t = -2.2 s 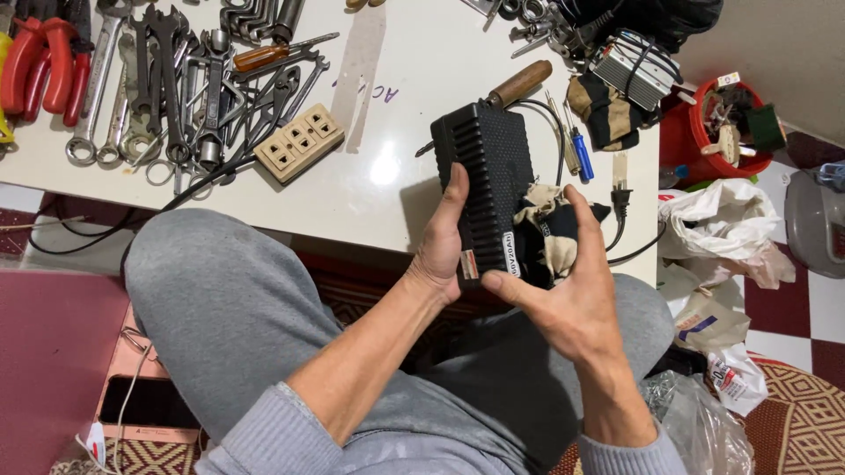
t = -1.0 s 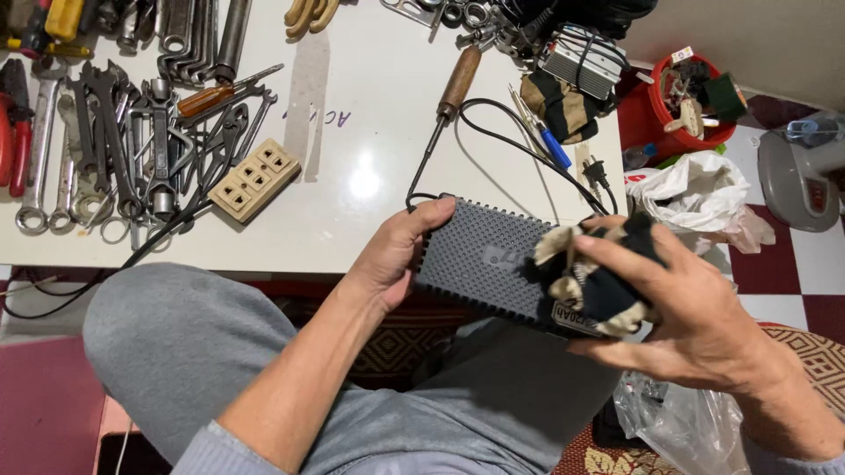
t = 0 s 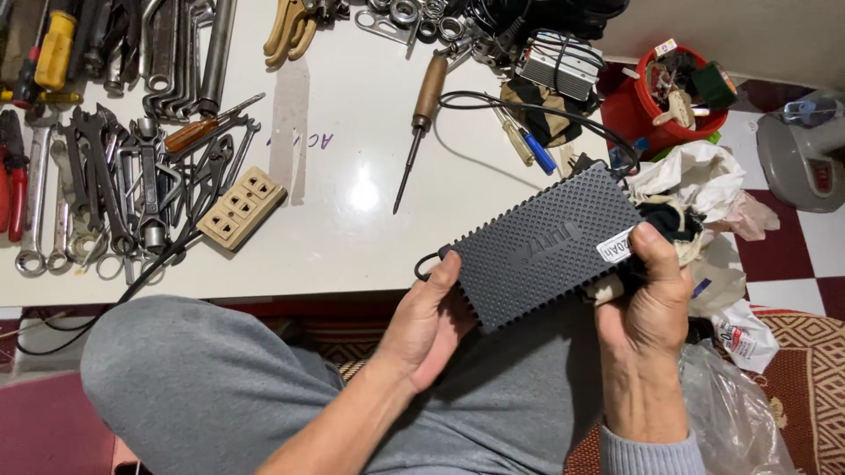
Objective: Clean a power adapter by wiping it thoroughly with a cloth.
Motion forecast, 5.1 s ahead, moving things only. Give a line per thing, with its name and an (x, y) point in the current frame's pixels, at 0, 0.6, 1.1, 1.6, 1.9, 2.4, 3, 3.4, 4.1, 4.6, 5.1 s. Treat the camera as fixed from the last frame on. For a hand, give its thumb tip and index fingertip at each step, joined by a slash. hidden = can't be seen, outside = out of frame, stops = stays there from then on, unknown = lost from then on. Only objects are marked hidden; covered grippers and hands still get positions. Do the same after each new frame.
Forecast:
black power adapter: (541, 245) (532, 268) (506, 257) (490, 257) (495, 268) (490, 247) (477, 232) (472, 227) (475, 253) (479, 263) (477, 260)
black and beige striped cloth: (656, 244) (630, 214) (577, 268) (544, 265) (563, 216) (536, 275) (519, 274) (507, 301) (544, 222) (547, 212) (561, 188)
left hand: (457, 253)/(480, 252) (553, 283)/(516, 257) (488, 228)/(501, 233) (483, 230)/(492, 232) (491, 242)/(498, 244) (490, 220)/(491, 219) (472, 215)/(486, 221) (448, 206)/(475, 232) (465, 224)/(481, 232) (469, 234)/(481, 238) (457, 234)/(474, 240)
right hand: (629, 221)/(637, 219) (594, 217)/(626, 196) (550, 308)/(578, 252) (524, 310)/(542, 261) (562, 250)/(571, 193) (524, 311)/(544, 267) (522, 310)/(524, 272) (519, 344)/(510, 304) (537, 274)/(538, 228) (544, 260)/(551, 219) (570, 219)/(581, 181)

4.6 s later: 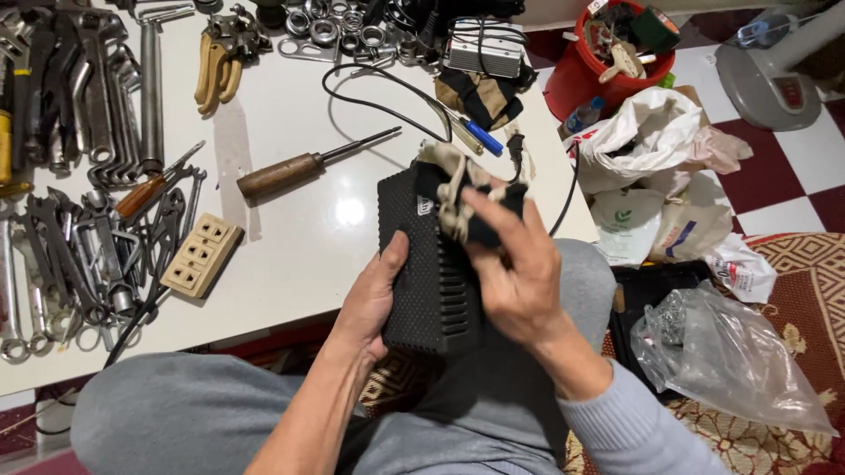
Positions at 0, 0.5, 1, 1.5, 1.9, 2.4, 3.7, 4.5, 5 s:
black power adapter: (429, 259) (427, 256) (410, 254) (404, 248) (410, 245) (400, 241) (428, 277) (456, 282) (461, 278)
black and beige striped cloth: (469, 198) (478, 172) (490, 165) (449, 216) (453, 191) (479, 224) (500, 202) stops
left hand: (409, 233)/(430, 233) (400, 236)/(422, 237) (370, 237)/(408, 242) (365, 228)/(410, 235) (368, 230)/(417, 235) (358, 225)/(401, 232) (418, 277)/(415, 247) (460, 307)/(424, 237) (467, 302)/(426, 234)
right hand: (480, 244)/(470, 204) (495, 198)/(493, 161) (498, 195)/(494, 153) (430, 237)/(432, 194) (443, 211)/(438, 163) (479, 223)/(481, 196) (492, 184)/(466, 170) (486, 207)/(490, 181) (482, 208)/(494, 185)

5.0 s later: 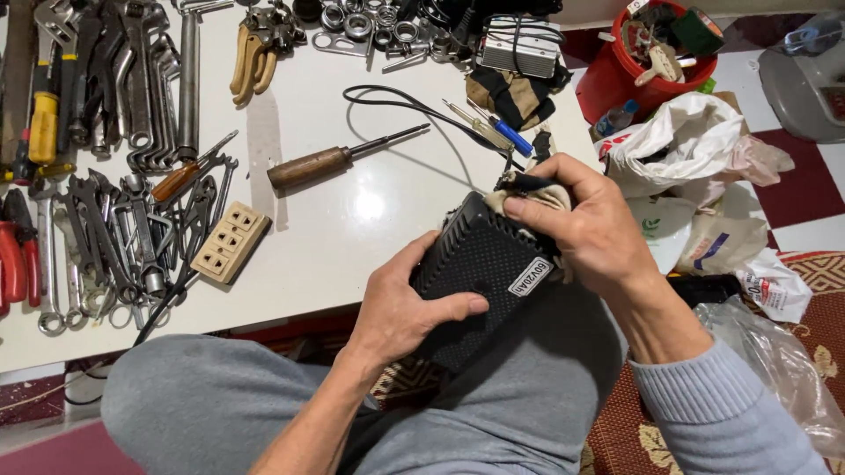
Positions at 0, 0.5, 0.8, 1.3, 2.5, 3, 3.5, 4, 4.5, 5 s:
black power adapter: (481, 280) (464, 257) (443, 210) (443, 178) (453, 182) (446, 185) (444, 187) (448, 196) (450, 206) (446, 219)
black and beige striped cloth: (531, 205) (527, 206) (486, 261) (509, 324) (513, 279) (543, 269) (506, 297) (487, 311) (537, 273) (533, 254)
left hand: (486, 304)/(447, 233) (470, 267)/(445, 229) (430, 204)/(425, 197) (414, 151)/(462, 184) (421, 149)/(459, 182) (404, 154)/(443, 172) (415, 155)/(448, 191) (422, 167)/(454, 192) (420, 180)/(459, 194) (428, 184)/(456, 213)
right hand: (506, 210)/(520, 187) (493, 220)/(518, 200) (466, 276)/(470, 258) (490, 361)/(498, 323) (516, 288)/(496, 275) (522, 267)/(525, 265) (498, 297)/(488, 288) (487, 319)/(473, 309) (489, 294)/(533, 264) (531, 226)/(519, 227)

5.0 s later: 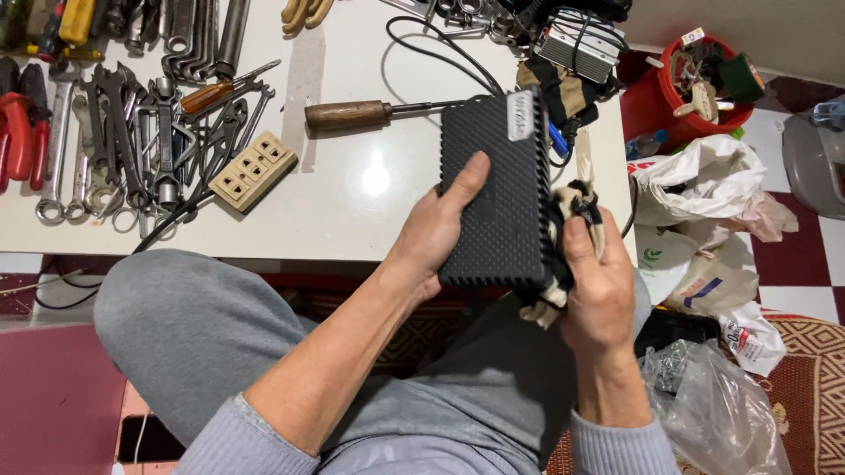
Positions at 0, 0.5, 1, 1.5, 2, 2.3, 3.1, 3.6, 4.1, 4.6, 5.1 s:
black power adapter: (495, 190) (508, 239) (489, 213) (455, 129) (434, 99) (416, 89) (435, 111) (437, 107) (427, 103) (430, 101) (446, 122)
black and beige striped cloth: (570, 244) (595, 157) (550, 212) (522, 91) (493, 72) (474, 69) (499, 41) (589, 20) (429, 119) (431, 117) (502, 50)
left hand: (491, 148)/(503, 188) (534, 200)/(517, 230) (505, 187)/(474, 205) (431, 78)/(441, 127) (411, 33)/(402, 97) (392, 8)/(401, 78) (406, 41)/(403, 107) (401, 44)/(410, 109) (390, 51)/(401, 118) (381, 43)/(409, 122) (403, 44)/(425, 114)
right hand: (577, 216)/(562, 215) (599, 132)/(577, 140) (526, 235)/(535, 186) (505, 86)/(510, 56) (472, 58)/(476, 46) (450, 71)/(451, 68) (474, 54)/(485, 49) (658, 3)/outside (420, 159)/(421, 113) (413, 165)/(403, 117) (484, 43)/(502, 12)

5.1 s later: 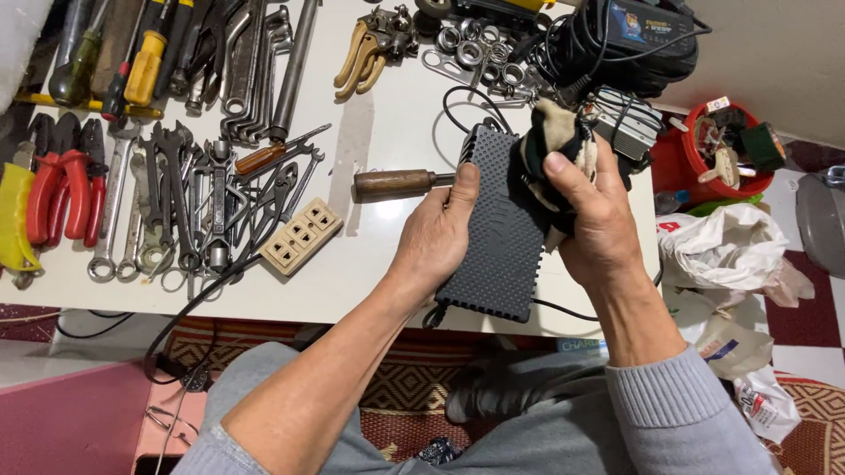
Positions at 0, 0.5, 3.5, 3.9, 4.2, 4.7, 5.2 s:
black power adapter: (499, 224) (510, 225) (530, 206) (496, 203) (501, 200) (498, 208) (502, 209)
black and beige striped cloth: (560, 161) (580, 161) (573, 170) (517, 242) (559, 186) (535, 190) (566, 170)
left hand: (470, 161)/(472, 204) (509, 182)/(520, 206) (496, 179)/(554, 170) (462, 170)/(510, 180) (457, 164)/(486, 155) (460, 170)/(472, 182) (463, 172)/(489, 186)
right hand: (544, 156)/(561, 124) (569, 167)/(586, 151) (587, 196)/(578, 160) (518, 264)/(518, 207) (556, 200)/(564, 163) (531, 209)/(543, 158) (551, 190)/(566, 171)

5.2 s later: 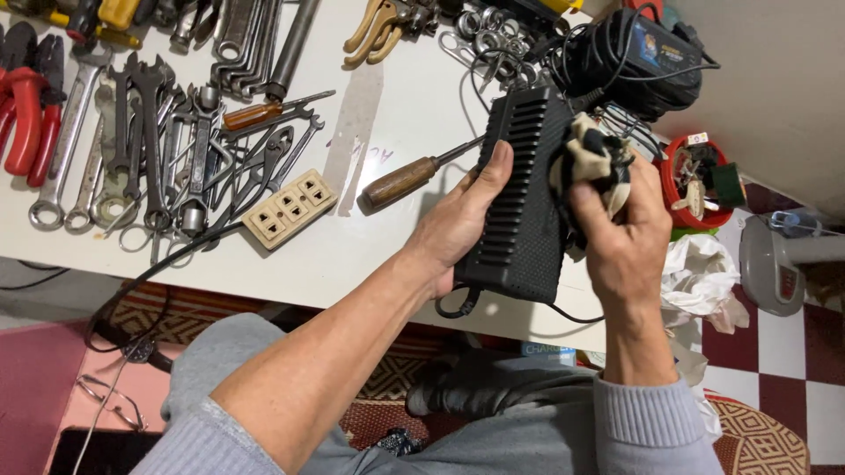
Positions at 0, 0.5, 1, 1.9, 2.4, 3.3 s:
black power adapter: (522, 195) (522, 196) (521, 195) (541, 249) (545, 267) (512, 238)
black and beige striped cloth: (591, 165) (617, 157) (635, 194) (673, 193) (645, 212) (568, 266)
left hand: (497, 148)/(505, 172) (552, 171)/(517, 180) (501, 157)/(514, 174) (553, 258)/(540, 216) (553, 290)/(546, 240) (499, 228)/(515, 209)
right hand: (571, 183)/(587, 167) (601, 168)/(623, 151) (657, 169)/(649, 153) (703, 155)/(665, 134) (663, 167)/(639, 157) (577, 221)/(580, 199)

